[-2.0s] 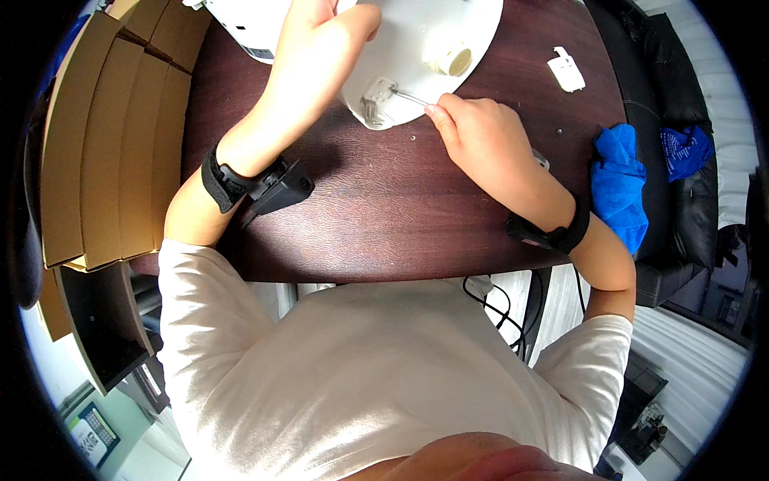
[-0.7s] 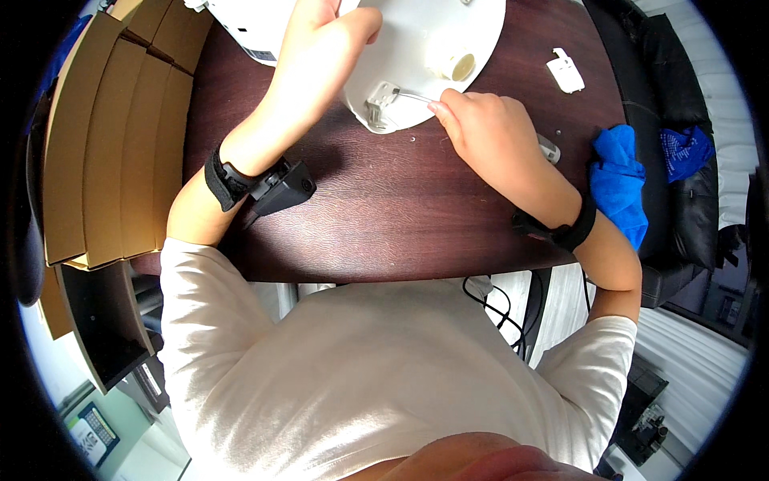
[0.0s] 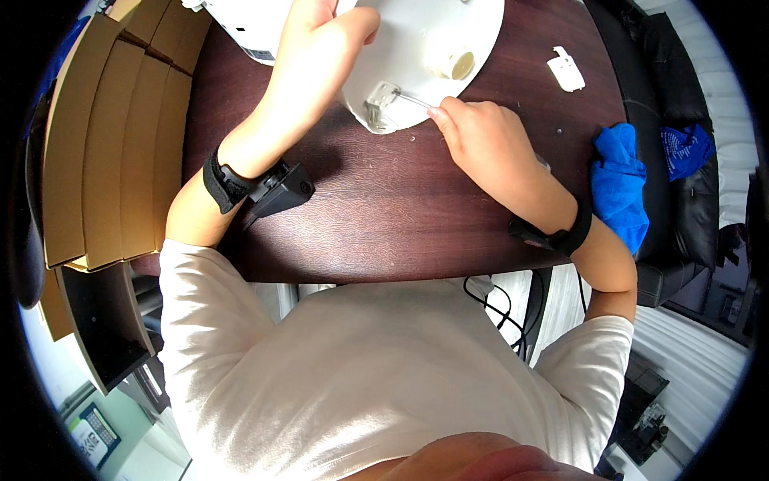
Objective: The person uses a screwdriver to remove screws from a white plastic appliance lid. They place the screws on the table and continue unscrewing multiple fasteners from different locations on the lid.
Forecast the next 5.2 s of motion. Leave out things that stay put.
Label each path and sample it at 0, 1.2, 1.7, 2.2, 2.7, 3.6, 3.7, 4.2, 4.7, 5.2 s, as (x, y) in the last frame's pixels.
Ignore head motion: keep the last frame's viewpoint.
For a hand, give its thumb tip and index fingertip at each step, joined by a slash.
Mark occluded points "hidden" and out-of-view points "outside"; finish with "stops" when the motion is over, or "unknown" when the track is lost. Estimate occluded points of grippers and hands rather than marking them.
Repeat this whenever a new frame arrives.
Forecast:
gray and white screwdriver: (469, 126) (473, 139) (478, 122) (483, 120) (483, 123) (486, 129) (483, 128) (496, 115) (467, 132) (457, 165)
right hand: (431, 115)/(451, 124) (439, 121)/(452, 136) (433, 112)/(458, 118) (434, 111)/(460, 115) (433, 111)/(453, 118) (445, 118)/(465, 129) (438, 118)/(461, 128) (445, 109)/(464, 112) (432, 110)/(448, 131) (426, 135)/(436, 168)

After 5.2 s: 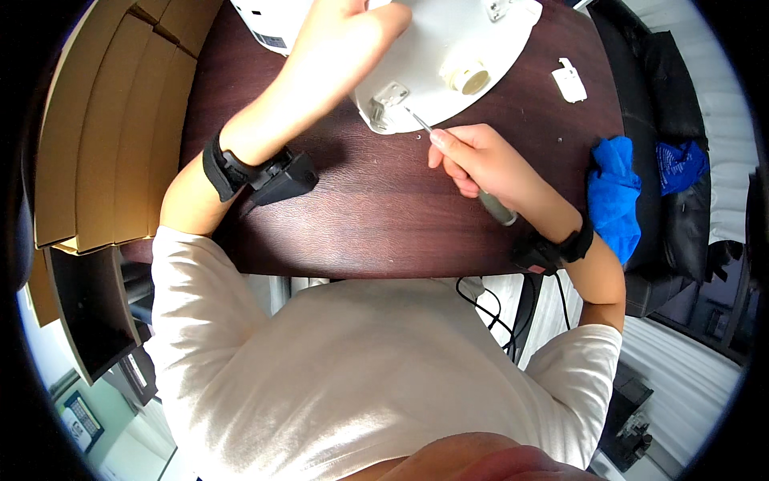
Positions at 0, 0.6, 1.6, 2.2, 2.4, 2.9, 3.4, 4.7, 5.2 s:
white plastic appliance lid: (442, 55) (424, 51) (444, 55) (440, 58) (438, 55) (437, 53) (437, 48) (423, 38) (426, 41)
gray and white screwdriver: (461, 165) (435, 155) (436, 154) (435, 156) (437, 156) (436, 155) (431, 161) (423, 155) (433, 141)
left hand: (400, 17)/outside (398, 15)/outside (389, 34)/outside (333, 35)/outside (336, 31)/outside (346, 31)/outside (355, 36)/outside (347, 16)/outside (356, 20)/outside
right hand: (434, 134)/(440, 167) (416, 141)/(419, 145) (414, 133)/(423, 145) (412, 133)/(421, 140) (415, 139)/(423, 139) (415, 148)/(424, 146) (401, 121)/(398, 144) (402, 110)/(389, 132) (404, 113)/(410, 124)

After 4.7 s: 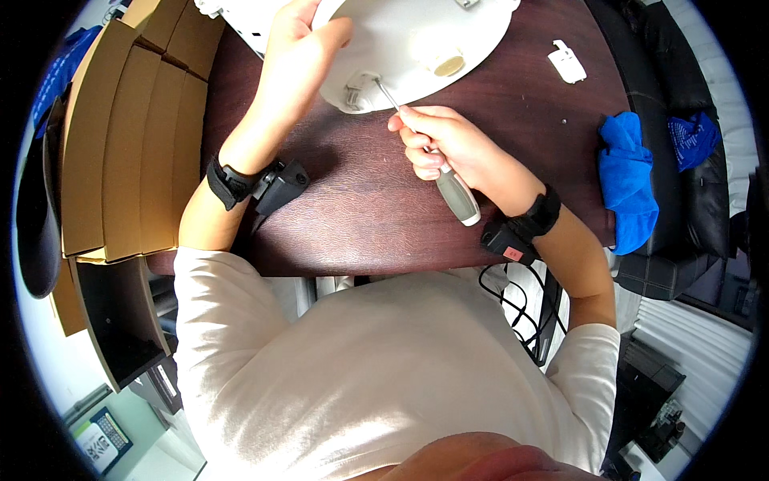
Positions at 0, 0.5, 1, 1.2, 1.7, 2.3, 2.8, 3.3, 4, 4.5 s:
gray and white screwdriver: (428, 150) (437, 137) (434, 139) (435, 139) (426, 147) (442, 132) (440, 130) (449, 118) (438, 134) (470, 161)
right hand: (403, 110)/(393, 133) (406, 113)/(414, 123) (405, 114)/(412, 125) (409, 115)/(419, 127) (393, 112)/(393, 135) (414, 111)/(425, 123) (411, 109)/(424, 118) (427, 115)/(432, 113) (404, 103)/(396, 127) (446, 137)/(450, 132)

